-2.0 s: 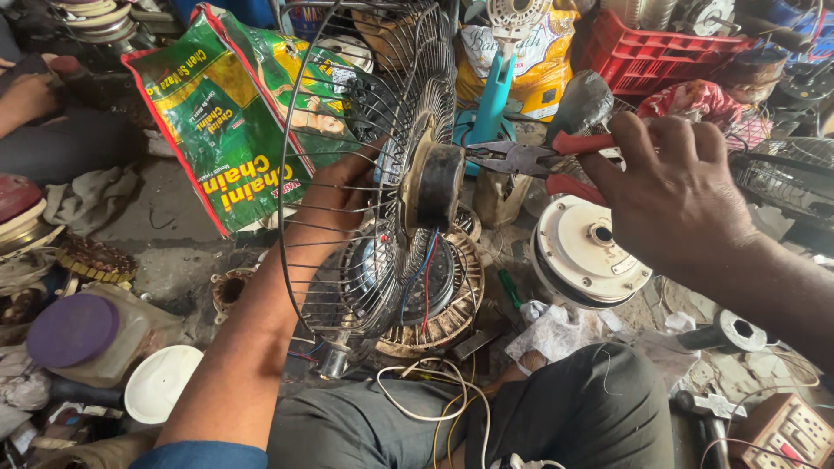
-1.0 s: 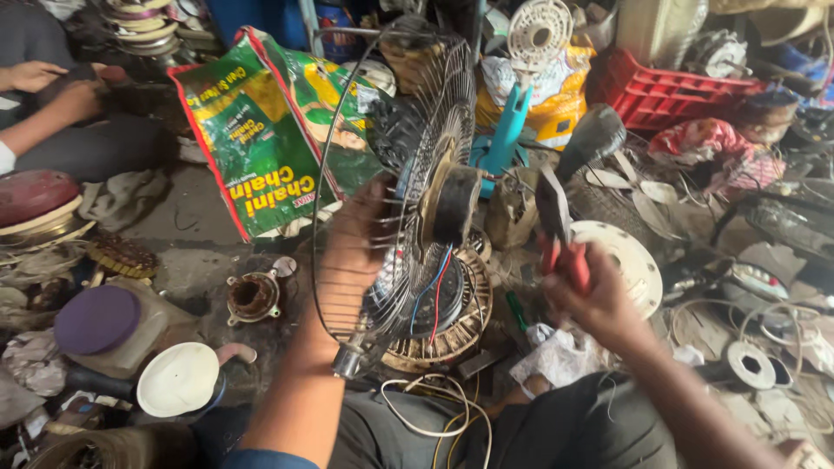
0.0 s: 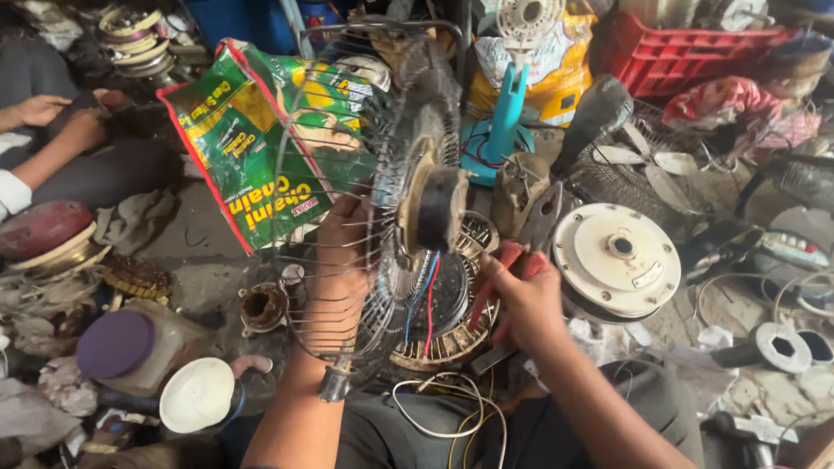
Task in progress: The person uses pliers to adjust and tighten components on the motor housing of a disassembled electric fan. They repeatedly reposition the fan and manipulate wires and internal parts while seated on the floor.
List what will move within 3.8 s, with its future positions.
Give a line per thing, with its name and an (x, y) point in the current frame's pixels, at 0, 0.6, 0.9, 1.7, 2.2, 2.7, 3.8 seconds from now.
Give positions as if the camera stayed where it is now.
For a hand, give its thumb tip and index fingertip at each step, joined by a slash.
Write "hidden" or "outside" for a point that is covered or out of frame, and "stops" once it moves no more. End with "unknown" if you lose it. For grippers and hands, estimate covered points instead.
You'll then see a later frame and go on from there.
red-handled pliers: (525, 254) (475, 276) (478, 286) (560, 238) (505, 245) (546, 274) (493, 247)
left hand: (372, 196)/(377, 183) (361, 204)/(384, 187) (369, 214)/(368, 197) (369, 208)/(383, 183) (359, 210)/(368, 199) (382, 212)/(382, 187) (370, 206)/(375, 189)
right hand: (487, 263)/(490, 266) (461, 287)/(469, 278) (461, 303)/(469, 297) (514, 267)/(523, 255) (496, 276)/(509, 263) (512, 301)/(523, 278) (475, 281)/(482, 271)

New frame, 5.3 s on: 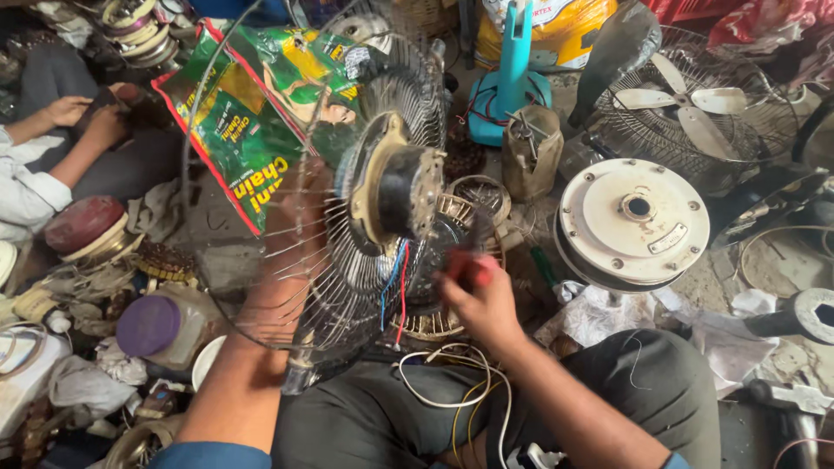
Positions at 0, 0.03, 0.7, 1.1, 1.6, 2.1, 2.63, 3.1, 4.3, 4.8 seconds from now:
red-handled pliers: (472, 261) (456, 263) (555, 245) (557, 231) (520, 155) (529, 180) (526, 143) (520, 148) (517, 215) (505, 239)
left hand: (312, 168)/(323, 164) (316, 167)/(328, 173) (338, 192)/(326, 170) (327, 177)/(343, 170) (335, 172)/(348, 173) (342, 173)/(351, 143) (345, 169)/(354, 140) (347, 165)/(359, 143) (323, 180)/(338, 172) (317, 165)/(329, 162)
right hand: (438, 279)/(446, 263) (437, 283)/(444, 265) (535, 276)/(557, 264) (577, 284)/(563, 243) (554, 203)/(523, 157) (569, 210)/(531, 173) (559, 178)/(541, 141) (569, 184)/(540, 149) (551, 242)/(541, 202) (529, 271)/(518, 229)

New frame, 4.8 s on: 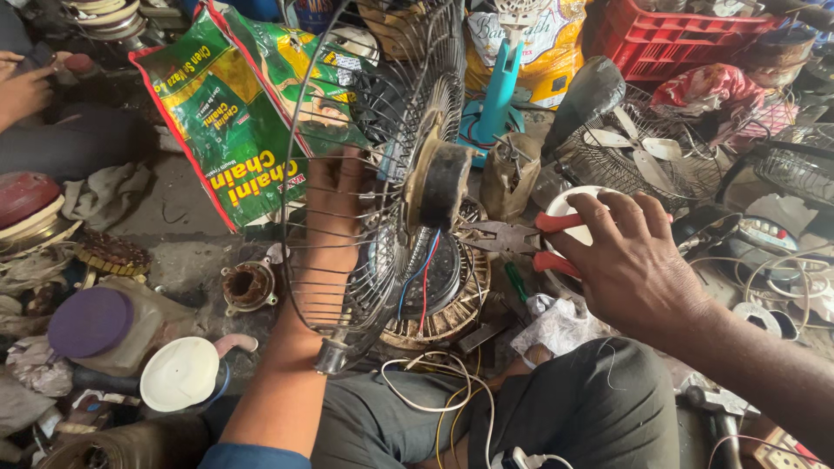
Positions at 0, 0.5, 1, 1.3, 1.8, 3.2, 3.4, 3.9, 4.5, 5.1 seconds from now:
red-handled pliers: (538, 241) (533, 244) (530, 243) (525, 255) (531, 248) (485, 258) (476, 249) (475, 244) (494, 228) (524, 382)
left hand: (352, 157)/(358, 156) (377, 168)/(386, 161) (374, 170)/(383, 165) (374, 170)/(384, 164) (379, 167)/(388, 164) (365, 164)/(391, 158) (374, 166)/(390, 158) (376, 173)/(378, 161) (361, 161)/(376, 166) (367, 180)/(379, 166)
right hand: (560, 270)/(550, 232) (556, 282)/(538, 243) (554, 280)/(534, 240) (569, 301)/(523, 264) (568, 287)/(525, 255) (459, 276)/(464, 271) (458, 262)/(462, 265) (453, 264)/(463, 258) (474, 243)/(490, 232) (526, 404)/(539, 401)

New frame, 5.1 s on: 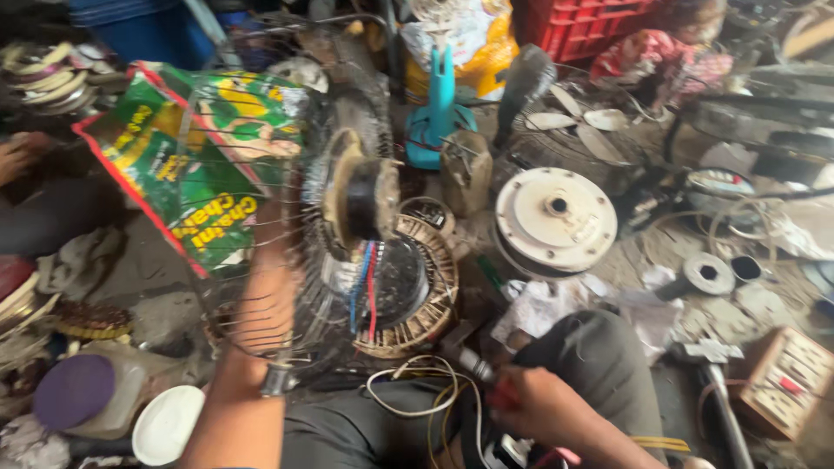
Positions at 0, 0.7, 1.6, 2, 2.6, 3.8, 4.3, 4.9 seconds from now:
electric fan with wire cage and motor: (345, 202) (358, 183) (250, 204) (322, 215) (354, 211) stops
red-handled pliers: (493, 379) (467, 466) stops
left hand: (292, 213)/(304, 197) (284, 219)/(289, 202) (346, 304)/(299, 261) (227, 222)/(193, 193) (297, 282)/(255, 253) (289, 288)/(253, 257) (288, 291)/(254, 259) (285, 296)/(250, 264)
right hand: (490, 402)/(503, 396) (359, 253)/(380, 168) (296, 92)/(262, 47) (389, 74)/(350, 37) (401, 226)/(406, 215) (403, 210)/(415, 232) (400, 213)/(417, 229) (403, 228)/(403, 215)

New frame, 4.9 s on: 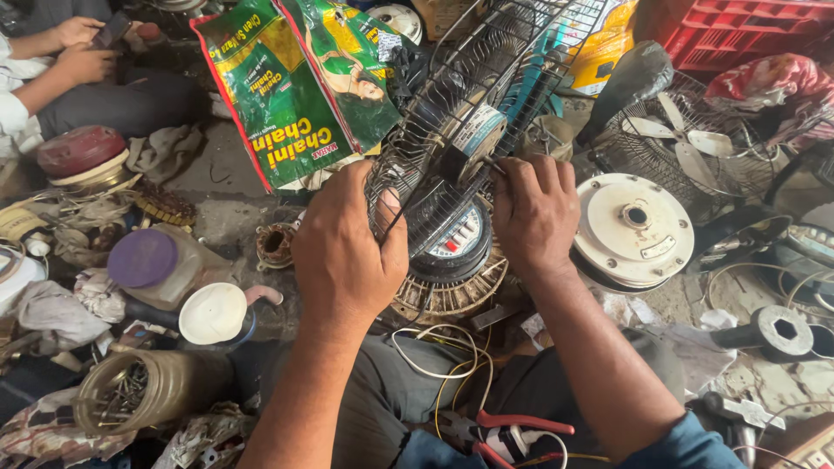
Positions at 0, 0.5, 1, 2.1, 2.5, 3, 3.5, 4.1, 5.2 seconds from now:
electric fan with wire cage and motor: (465, 143) (464, 140) (467, 136) (451, 143) (450, 131) (463, 142) (466, 148) (470, 144) (453, 145)
red-handled pliers: (480, 433) (480, 433) (480, 433) (480, 214) (479, 189) (552, 198) (516, 193) (551, 153) (484, 363)
left hand: (392, 198)/(371, 159) (392, 197)/(369, 155) (344, 187)/(358, 156) (436, 91)/(461, 98) (429, 91)/(459, 98) (432, 88)/(458, 105) (426, 94)/(457, 103) (432, 101)/(458, 104) (439, 91)/(462, 100)
right hand: (498, 176)/(504, 164) (507, 156)/(512, 173) (494, 253)/(491, 278) (456, 256)/(484, 227) (458, 232)/(490, 205) (508, 211)/(534, 191) (481, 223)/(503, 186) (517, 192)/(539, 151) (491, 367)/(492, 347)

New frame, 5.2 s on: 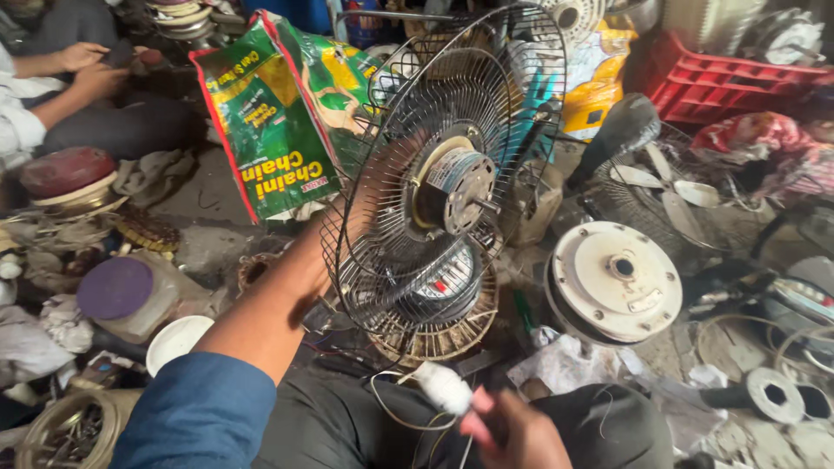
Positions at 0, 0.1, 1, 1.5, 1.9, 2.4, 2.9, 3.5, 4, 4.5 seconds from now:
electric fan with wire cage and motor: (447, 189) (451, 187) (438, 188) (443, 190) (439, 189) (438, 188) (408, 199) (437, 202) (430, 203) (407, 216)
red-handled pliers: (470, 412) (456, 451) hidden hidden hidden hidden hidden hidden outside outside
left hand: (435, 137)/(458, 144) (433, 137)/(455, 144) (396, 192)/(349, 102) (384, 186)/(350, 106) (380, 185)/(346, 107) (383, 182)/(349, 105) (365, 233)/(297, 155) (333, 106)/(298, 74) (445, 209)/(405, 172) (389, 225)/(378, 169)
right hand: (477, 418)/(478, 396) (471, 452)/(468, 419) (484, 210)/(493, 204) (493, 195)/(501, 214) (489, 202)/(503, 211) (490, 215)/(489, 199) (597, 73)/(588, 76) (574, 142)/(590, 144) (479, 218)/(501, 220) outside/(457, 463)

